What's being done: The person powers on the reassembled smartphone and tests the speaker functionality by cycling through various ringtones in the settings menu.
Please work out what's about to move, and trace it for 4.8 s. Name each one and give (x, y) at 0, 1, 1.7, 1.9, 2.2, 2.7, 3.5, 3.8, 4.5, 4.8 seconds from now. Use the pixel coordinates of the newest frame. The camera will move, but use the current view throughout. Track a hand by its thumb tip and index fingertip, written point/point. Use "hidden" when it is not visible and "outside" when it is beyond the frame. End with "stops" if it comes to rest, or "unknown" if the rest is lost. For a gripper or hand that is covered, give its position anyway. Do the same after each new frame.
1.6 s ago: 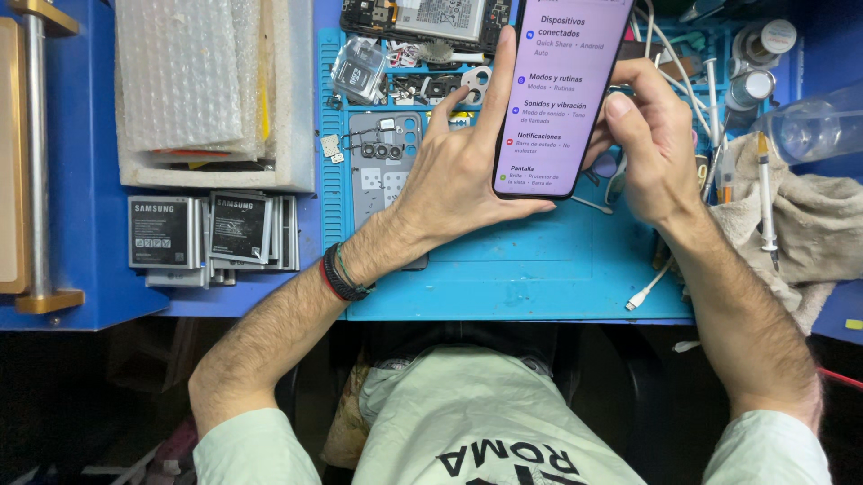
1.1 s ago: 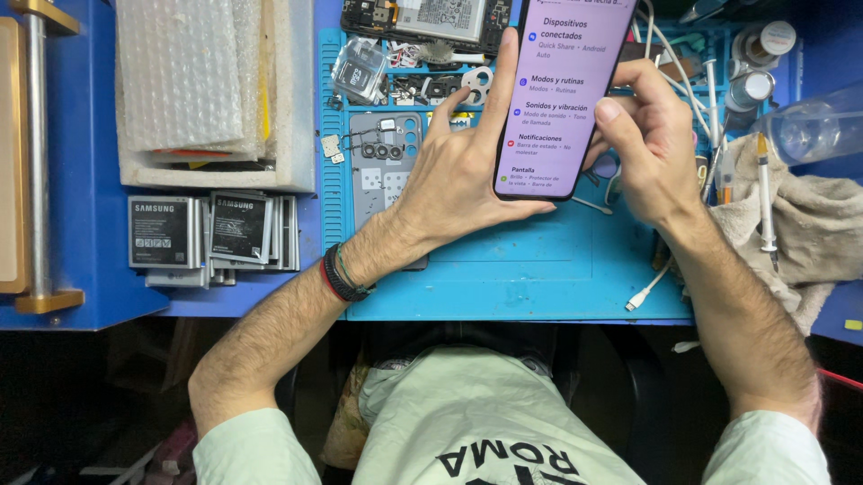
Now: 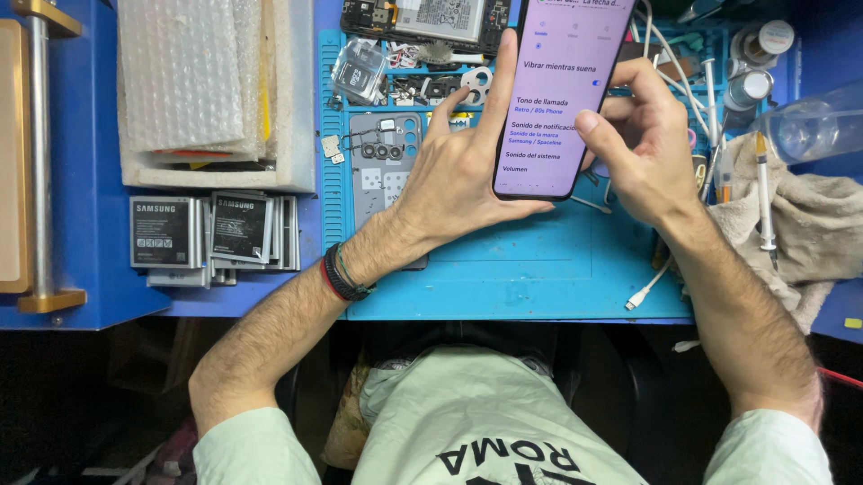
right hand: (582, 122)/(596, 103) (589, 116)/(596, 104) (596, 114)/(591, 95) (595, 115)/(591, 94) (594, 115)/(589, 92) (594, 117)/(589, 95) (587, 119)/(584, 89) (579, 124)/(593, 101) (567, 131)/(593, 107) (570, 129)/(595, 111)

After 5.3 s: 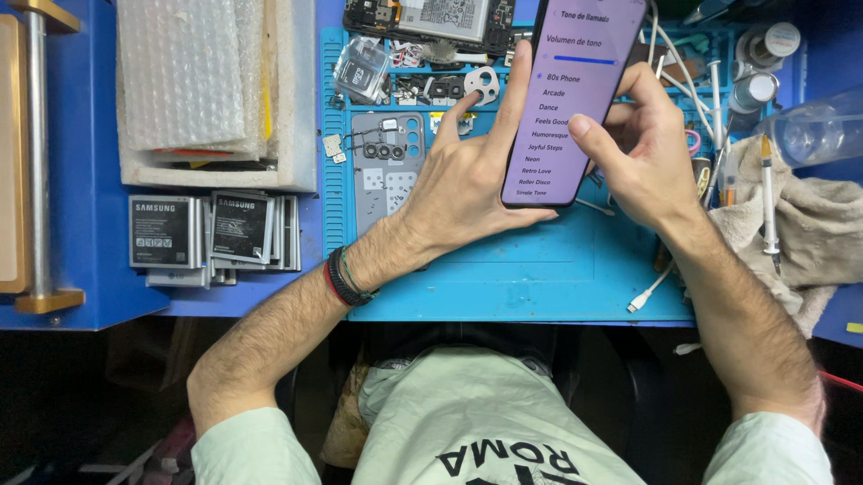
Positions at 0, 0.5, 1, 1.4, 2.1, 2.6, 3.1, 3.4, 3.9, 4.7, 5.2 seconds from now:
left hand: (557, 225)/(520, 78) (558, 229)/(513, 71) (556, 227)/(510, 69) (558, 235)/(507, 69) (570, 239)/(517, 76) (572, 246)/(519, 79) (571, 243)/(521, 78) (571, 239)/(519, 78) (565, 224)/(518, 74) stops
right hand: (576, 126)/(598, 112) (614, 113)/(603, 107) (616, 109)/(606, 105) (620, 105)/(603, 106) (651, 82)/(618, 98) (655, 77)/(600, 81) (654, 76)/(601, 85) (648, 77)/(599, 76) (651, 81)/(603, 100) (572, 135)/(594, 107) (594, 125)/(593, 100)

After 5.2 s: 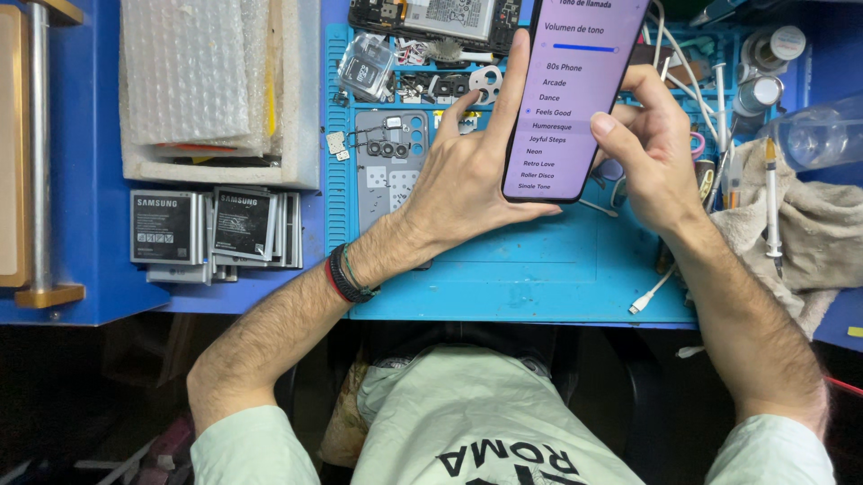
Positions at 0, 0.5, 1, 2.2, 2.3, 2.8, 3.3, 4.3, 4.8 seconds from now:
black smartphone with lit screen and no back cover: (570, 88) (572, 88) (571, 88) (568, 87) (568, 87) (558, 69) (550, 51) (509, 80) (481, 82)
left hand: (563, 222)/(519, 70) (564, 221)/(518, 71) (565, 219)/(516, 68) (564, 219)/(517, 66) (564, 218)/(517, 65) (570, 194)/(495, 51) (569, 196)/(481, 38) (436, 75)/(527, 57) (396, 71)/(512, 47)
right hand: (600, 125)/(599, 100) (587, 131)/(600, 103) (578, 138)/(598, 106) (577, 142)/(597, 105) (577, 143)/(597, 105) (551, 179)/(573, 89) (548, 191)/(562, 68) (536, 217)/(535, 99) (525, 209)/(526, 123)

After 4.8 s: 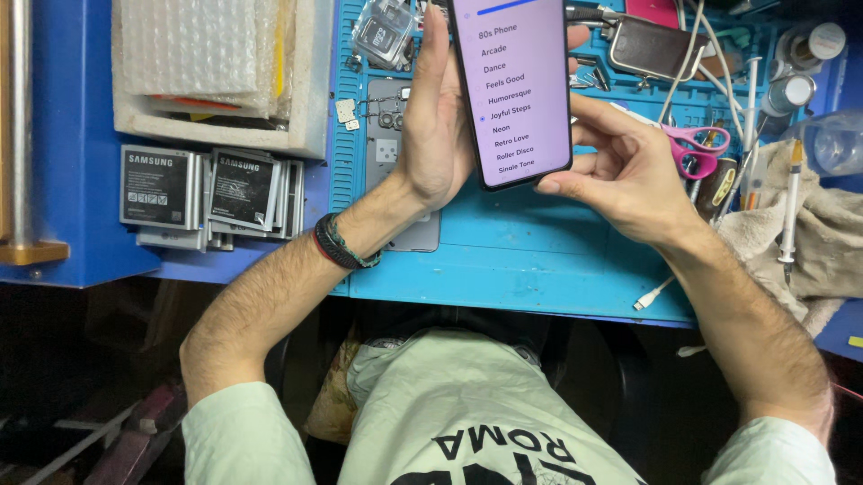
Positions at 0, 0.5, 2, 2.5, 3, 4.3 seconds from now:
black smartphone with lit screen and no back cover: (512, 51) (494, 44) (465, 57) (477, 46) (479, 81) (497, 68)
left hand: (426, 29)/(552, 14) (447, 39)/(511, 15) (365, 27)/outside (509, 51)/(463, 9) (526, 118)/outside (538, 87)/(504, 5)
right hand: (543, 193)/(553, 103) (563, 159)/(572, 149) (563, 151)/(569, 123) (576, 135)/(595, 108) (609, 160)/(608, 163) (587, 151)/(592, 149)

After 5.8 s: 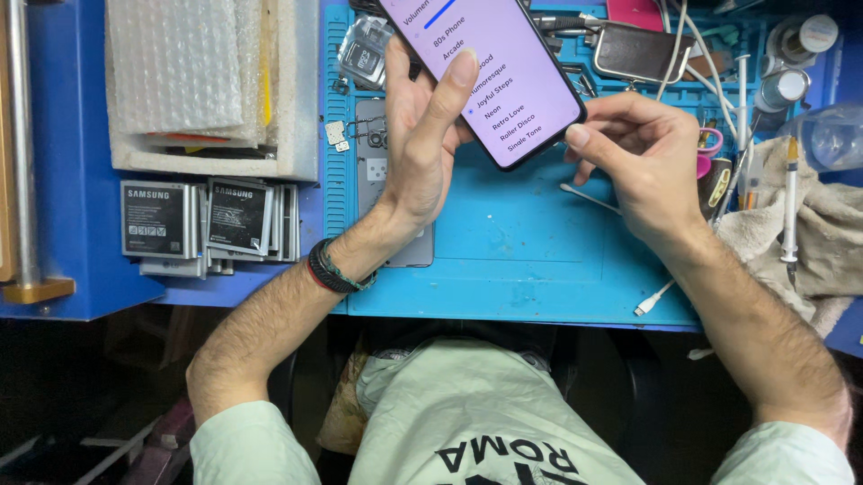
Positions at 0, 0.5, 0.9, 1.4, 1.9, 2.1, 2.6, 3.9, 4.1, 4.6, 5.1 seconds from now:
left hand: (468, 76)/(448, 43) (454, 80)/(450, 46) (477, 84)/(454, 16) (477, 84)/(483, 41) (469, 83)/(478, 35) (471, 83)/(480, 36) stops
right hand: (571, 141)/(578, 123) (575, 149)/(584, 139) (575, 147)/(585, 137) (551, 179)/(543, 157) (548, 167)/(551, 174) (547, 168)/(557, 177) (551, 167)/(559, 177) (551, 169)/(550, 168) (551, 168)/(555, 171) stops

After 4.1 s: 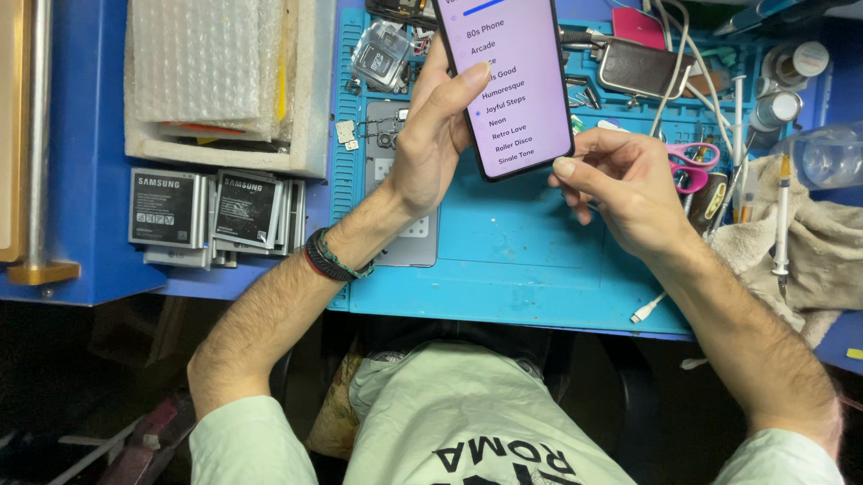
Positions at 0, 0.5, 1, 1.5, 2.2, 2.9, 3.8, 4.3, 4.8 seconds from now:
left hand: (482, 82)/(500, 37) (484, 81)/(499, 37) (494, 89)/(501, 40) (482, 80)/(495, 41) (471, 73)/(491, 30) (475, 79)/(494, 35) (505, 92)/(507, 36) (495, 88)/(502, 34) (489, 87)/(504, 36)
right hand: (557, 173)/(560, 176) (559, 174)/(560, 174) (560, 174)/(565, 175) (556, 167)/(548, 168) (556, 166)/(550, 165) (560, 167)/(560, 160) (560, 167)/(561, 160) (554, 173)/(553, 163) (556, 175)/(546, 161)

